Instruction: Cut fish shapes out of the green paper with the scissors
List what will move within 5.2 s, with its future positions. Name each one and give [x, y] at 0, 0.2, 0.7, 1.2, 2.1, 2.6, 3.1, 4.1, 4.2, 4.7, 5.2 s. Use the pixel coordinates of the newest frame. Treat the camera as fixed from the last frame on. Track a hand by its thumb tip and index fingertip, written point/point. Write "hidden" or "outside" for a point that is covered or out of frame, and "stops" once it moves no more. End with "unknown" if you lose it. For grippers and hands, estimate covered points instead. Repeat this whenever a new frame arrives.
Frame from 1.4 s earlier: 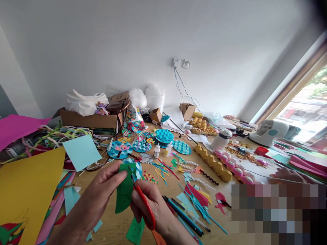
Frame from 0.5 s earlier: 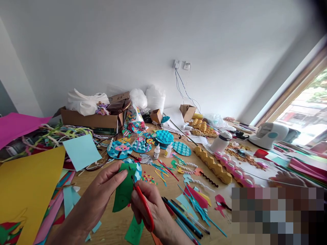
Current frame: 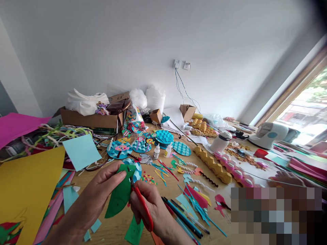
green paper fish cutout: [121, 190] [118, 193] [111, 197] [105, 200] [102, 204] [101, 202] [123, 159] [107, 169] stops
red-handled scissors: [141, 198] [140, 199] [139, 200] [139, 200] [140, 203] [141, 202] [149, 181] [138, 195] stops
left hand: [129, 169]/[125, 180] [128, 172]/[123, 184] [125, 174]/[126, 175] [121, 178]/[124, 182] [120, 182]/[126, 186] [120, 183]/[117, 190] [114, 170]/[128, 164] [129, 170]/[123, 174] [129, 171]/[124, 173] [129, 170]/[124, 171] [125, 170]/[124, 177]
right hand: [125, 189]/[133, 205] [124, 191]/[133, 204] [124, 196]/[135, 207] [127, 201]/[134, 208] [125, 201]/[141, 208] [128, 201]/[144, 207] [142, 172]/[142, 190] [124, 190]/[131, 203] [124, 190]/[132, 203] [124, 188]/[134, 202] [126, 193]/[136, 205]

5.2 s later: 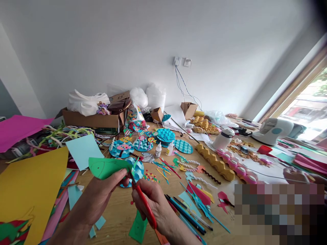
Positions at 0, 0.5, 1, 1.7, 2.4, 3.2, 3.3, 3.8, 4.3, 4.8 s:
green paper fish cutout: [110, 167] [108, 166] [109, 164] [110, 164] [110, 164] [113, 161] [113, 161] [116, 159] [114, 160] [113, 161]
left hand: [127, 169]/[126, 176] [123, 172]/[120, 182] [123, 171]/[119, 180] [124, 172]/[120, 180] [122, 174]/[119, 182] [122, 172]/[123, 179] [122, 173]/[123, 180] [123, 173]/[124, 178] [123, 172]/[122, 177] [121, 174]/[121, 179]
right hand: [129, 192]/[139, 203] [129, 196]/[138, 204] [128, 197]/[136, 205] [129, 198]/[137, 206] stops

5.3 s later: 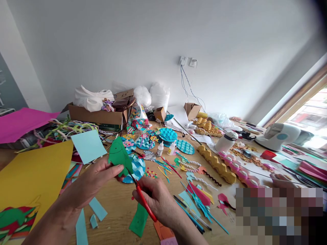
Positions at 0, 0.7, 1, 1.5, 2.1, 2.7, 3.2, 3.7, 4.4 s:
right hand: [132, 192]/[143, 199] [131, 193]/[142, 199] [129, 187]/[136, 199] [129, 183]/[136, 197] [130, 187]/[139, 197] [129, 184]/[139, 197] [130, 185]/[140, 198] [131, 186]/[141, 198] [133, 189]/[141, 199]

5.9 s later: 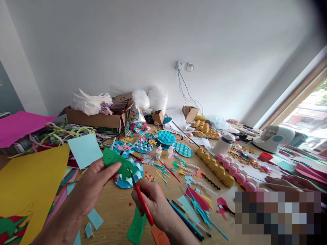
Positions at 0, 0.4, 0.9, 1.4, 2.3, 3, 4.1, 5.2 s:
green paper fish cutout: [120, 162] [120, 165] [121, 165] [127, 165] [138, 179] [128, 166] [134, 171] [134, 174]
red-handled scissors: [140, 195] [142, 193] [140, 194] [143, 192] [162, 174] [146, 191] [145, 198] [145, 198]
left hand: [124, 163]/[119, 168] [123, 158]/[118, 163] [124, 160]/[116, 162] [127, 162]/[119, 162] [139, 176]/[138, 178] [124, 163]/[121, 168] [132, 170]/[127, 181] [133, 171]/[123, 181]
right hand: [130, 192]/[139, 202] [129, 188]/[136, 200] [128, 187]/[136, 201] [129, 186]/[137, 198] [146, 177]/[152, 172] [134, 186]/[139, 198] [136, 187]/[134, 203] [136, 186]/[132, 204]

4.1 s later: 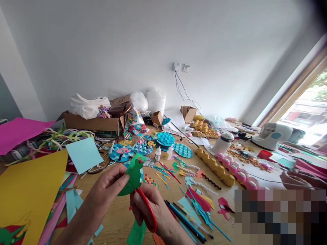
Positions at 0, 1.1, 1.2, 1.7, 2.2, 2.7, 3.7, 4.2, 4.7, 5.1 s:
green paper fish cutout: [133, 175] [132, 178] [132, 178] [131, 178] [129, 181] [127, 183] [122, 188] [138, 170] [128, 169] [121, 169]
red-handled scissors: [144, 201] [143, 202] [144, 202] [143, 202] [142, 203] [141, 204] [139, 207] [146, 196] [141, 199] [145, 202]
left hand: [130, 174]/[126, 185] [131, 174]/[122, 185] [130, 174]/[122, 185] [129, 174]/[121, 185] [126, 173]/[117, 184] [127, 176]/[126, 175] [122, 178]/[121, 183] [130, 169]/[133, 175] [128, 167]/[124, 171] [122, 165]/[116, 168]
right hand: [134, 191]/[133, 207] [134, 190]/[132, 209] [133, 190]/[132, 209] [131, 191]/[131, 208] [127, 192]/[131, 209] [128, 195]/[132, 209] [126, 205]/[133, 211] [136, 180]/[138, 197] [127, 187]/[136, 202] [130, 203]/[141, 215]

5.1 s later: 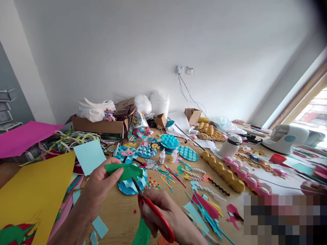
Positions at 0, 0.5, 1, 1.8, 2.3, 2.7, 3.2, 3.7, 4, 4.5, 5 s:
left hand: [127, 168]/[121, 171] [132, 172]/[126, 170] [135, 172]/[131, 175] [137, 175]/[132, 177] [137, 175]/[132, 175] [137, 175]/[132, 176] [136, 174]/[132, 177] [133, 173]/[130, 176] [133, 175]/[130, 179] [134, 175]/[132, 180] [132, 174]/[133, 178]
right hand: [135, 207]/[146, 219] [135, 198]/[143, 209] [132, 194]/[139, 210] [131, 192]/[137, 211] [135, 191]/[137, 211] [135, 191]/[139, 211] [132, 192]/[140, 211] [131, 194]/[141, 209] [131, 195]/[140, 211] [131, 194]/[139, 209] [133, 199]/[142, 210]

